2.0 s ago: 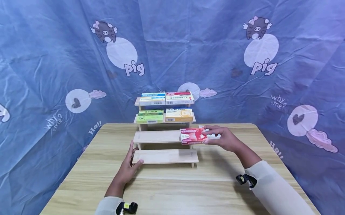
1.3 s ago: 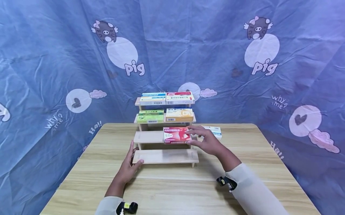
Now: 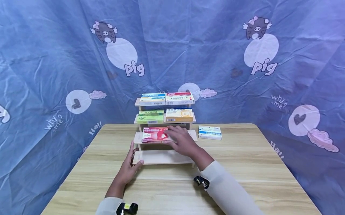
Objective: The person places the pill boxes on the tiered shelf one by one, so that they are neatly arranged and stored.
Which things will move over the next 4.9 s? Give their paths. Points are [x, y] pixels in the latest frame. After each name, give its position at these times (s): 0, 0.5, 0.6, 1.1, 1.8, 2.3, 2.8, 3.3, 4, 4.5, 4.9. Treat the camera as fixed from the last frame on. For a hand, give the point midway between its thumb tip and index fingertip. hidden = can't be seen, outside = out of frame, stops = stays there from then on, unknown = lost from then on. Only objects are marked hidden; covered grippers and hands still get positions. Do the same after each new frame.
red pill box: [155, 135] [151, 135] stops
right hand: [166, 138] [160, 138] [159, 137] [158, 138] [158, 137] [164, 138] [173, 139] [183, 141] [201, 138] [209, 134] [214, 132]

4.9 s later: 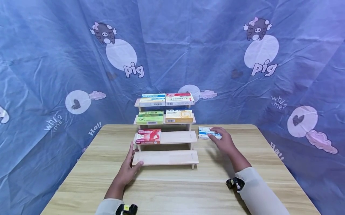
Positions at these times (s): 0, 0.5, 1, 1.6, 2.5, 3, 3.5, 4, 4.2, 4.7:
right hand: [214, 133] [216, 128] [221, 125] [222, 131] [221, 135] [221, 135] [221, 136] [222, 134] [223, 134] [224, 133]

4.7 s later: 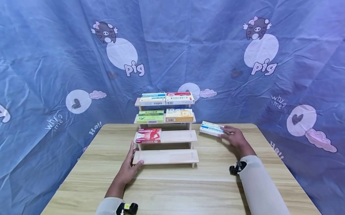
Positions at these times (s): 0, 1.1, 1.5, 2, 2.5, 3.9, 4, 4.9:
white and blue pill box: [212, 129] [215, 122] [216, 121] [218, 124] [215, 131] [189, 135] [187, 135] [182, 135]
right hand: [224, 132] [228, 126] [231, 126] [233, 129] [229, 136] [204, 137] [202, 137] [195, 137]

